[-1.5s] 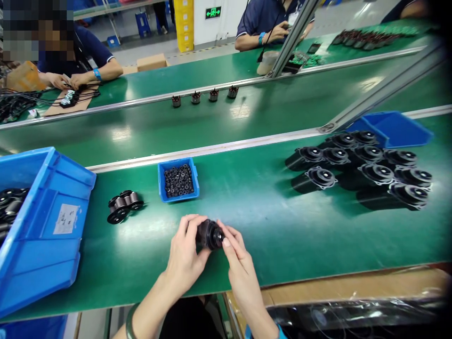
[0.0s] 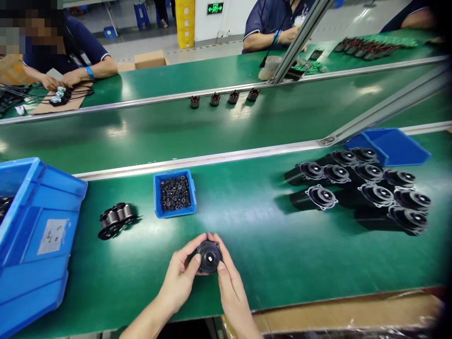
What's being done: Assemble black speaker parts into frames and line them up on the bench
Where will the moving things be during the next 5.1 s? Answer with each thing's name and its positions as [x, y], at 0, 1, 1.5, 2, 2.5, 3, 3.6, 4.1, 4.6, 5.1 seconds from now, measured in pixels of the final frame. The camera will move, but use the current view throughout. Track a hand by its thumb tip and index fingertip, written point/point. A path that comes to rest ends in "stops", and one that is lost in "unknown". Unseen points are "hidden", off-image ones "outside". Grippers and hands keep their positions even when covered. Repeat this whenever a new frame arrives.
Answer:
black housing with fitted cap: [208, 257] [202, 249] [209, 247] [210, 247] [264, 239] [336, 212] stops
left hand: [205, 252]/[206, 235] [206, 259]/[196, 226] [215, 267]/[205, 233] [216, 266]/[208, 237] [212, 275]/[206, 243] [176, 251]/[181, 236] [121, 228]/[124, 210] [119, 233]/[126, 211] [116, 235]/[128, 212] [154, 254]/[160, 248]
right hand: [220, 258]/[214, 236] [224, 255]/[215, 232] [228, 256]/[219, 233] [222, 301]/[216, 301] [261, 249]/[287, 232] [204, 200]/[200, 198] [180, 189]/[180, 195] [158, 232]/[157, 239] [135, 233]/[126, 228] unknown

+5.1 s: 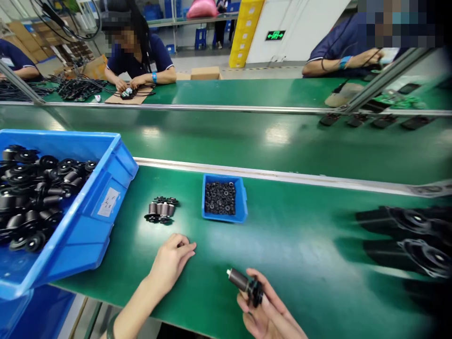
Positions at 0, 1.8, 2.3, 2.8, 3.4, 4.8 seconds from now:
black cylindrical housing: hidden hidden hidden outside [238, 265] [327, 320]
black cylindrical housing: hidden hidden hidden hidden [271, 266] [282, 254]
black cylindrical housing: hidden hidden hidden outside [242, 237] [247, 232]
rotor with black round cap: hidden hidden hidden hidden [309, 284] outside
left hand: [192, 250]/[197, 246] outside outside outside [244, 266]/[242, 250] [318, 331]/[352, 300]

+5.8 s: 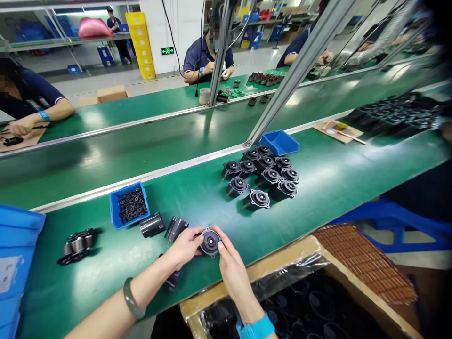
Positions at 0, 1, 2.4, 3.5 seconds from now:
black cylindrical housing: [208, 243] [207, 237] [194, 232] [199, 232]
black cylindrical housing: [170, 276] [170, 276] [155, 256] [150, 252]
rotor with black round cap: [210, 242] [209, 236] [196, 230] [201, 231]
left hand: [208, 238]/[214, 230] [207, 255]/[210, 226] [160, 268]/[151, 247] [210, 241]/[193, 219]
right hand: [220, 241]/[214, 227] [214, 277]/[203, 276] [213, 245]/[201, 236] [219, 255]/[218, 241]

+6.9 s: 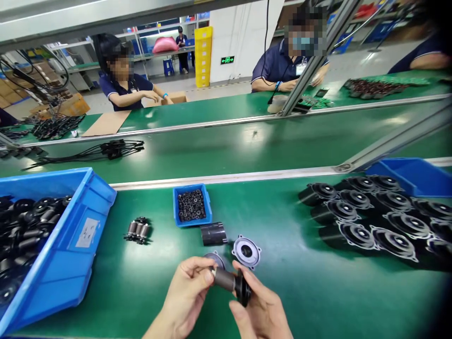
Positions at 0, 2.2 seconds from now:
black cylindrical housing: [213, 262] [217, 280]
left hand: [214, 275]/[212, 264] [213, 292]/[209, 262]

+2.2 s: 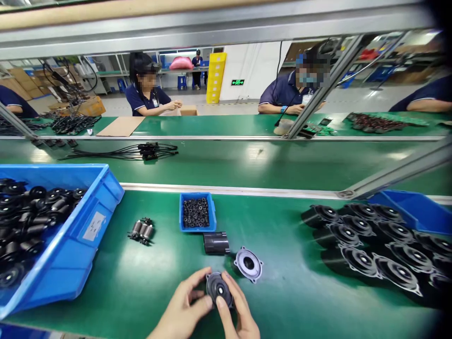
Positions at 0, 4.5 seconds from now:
black cylindrical housing: [218, 289] [317, 238]
rotor with black round cap: [220, 290] [323, 236]
left hand: [214, 300]/[210, 271] [232, 262]/[226, 259]

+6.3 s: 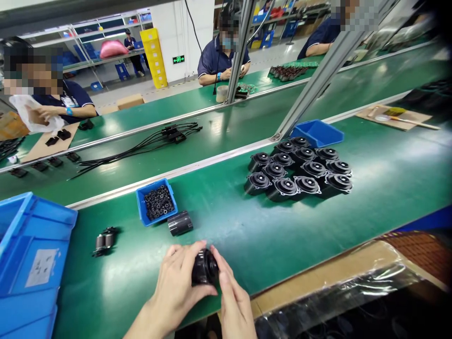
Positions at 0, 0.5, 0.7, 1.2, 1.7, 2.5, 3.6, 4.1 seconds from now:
black cylindrical housing: [201, 267] [190, 269] [191, 270] [191, 264] [191, 268] [189, 265] hidden hidden
rotor with black round cap: [210, 266] [189, 269] [190, 270] [190, 263] [190, 266] [187, 263] hidden hidden
rotor with black round cap: [109, 240] [109, 240] [109, 240] [109, 240] [109, 240] [109, 240] [110, 244] [167, 259]
left hand: [218, 287]/[208, 243] [175, 263]/[182, 248] [178, 262]/[185, 250] [173, 259]/[181, 246] [175, 267]/[180, 252] [187, 275]/[177, 250] [114, 252]/[110, 238] [124, 241]/[125, 223]
right hand: [220, 271]/[210, 252] [199, 269]/[191, 254] [200, 268]/[197, 251] [200, 266]/[197, 250] [200, 262]/[195, 251] unknown

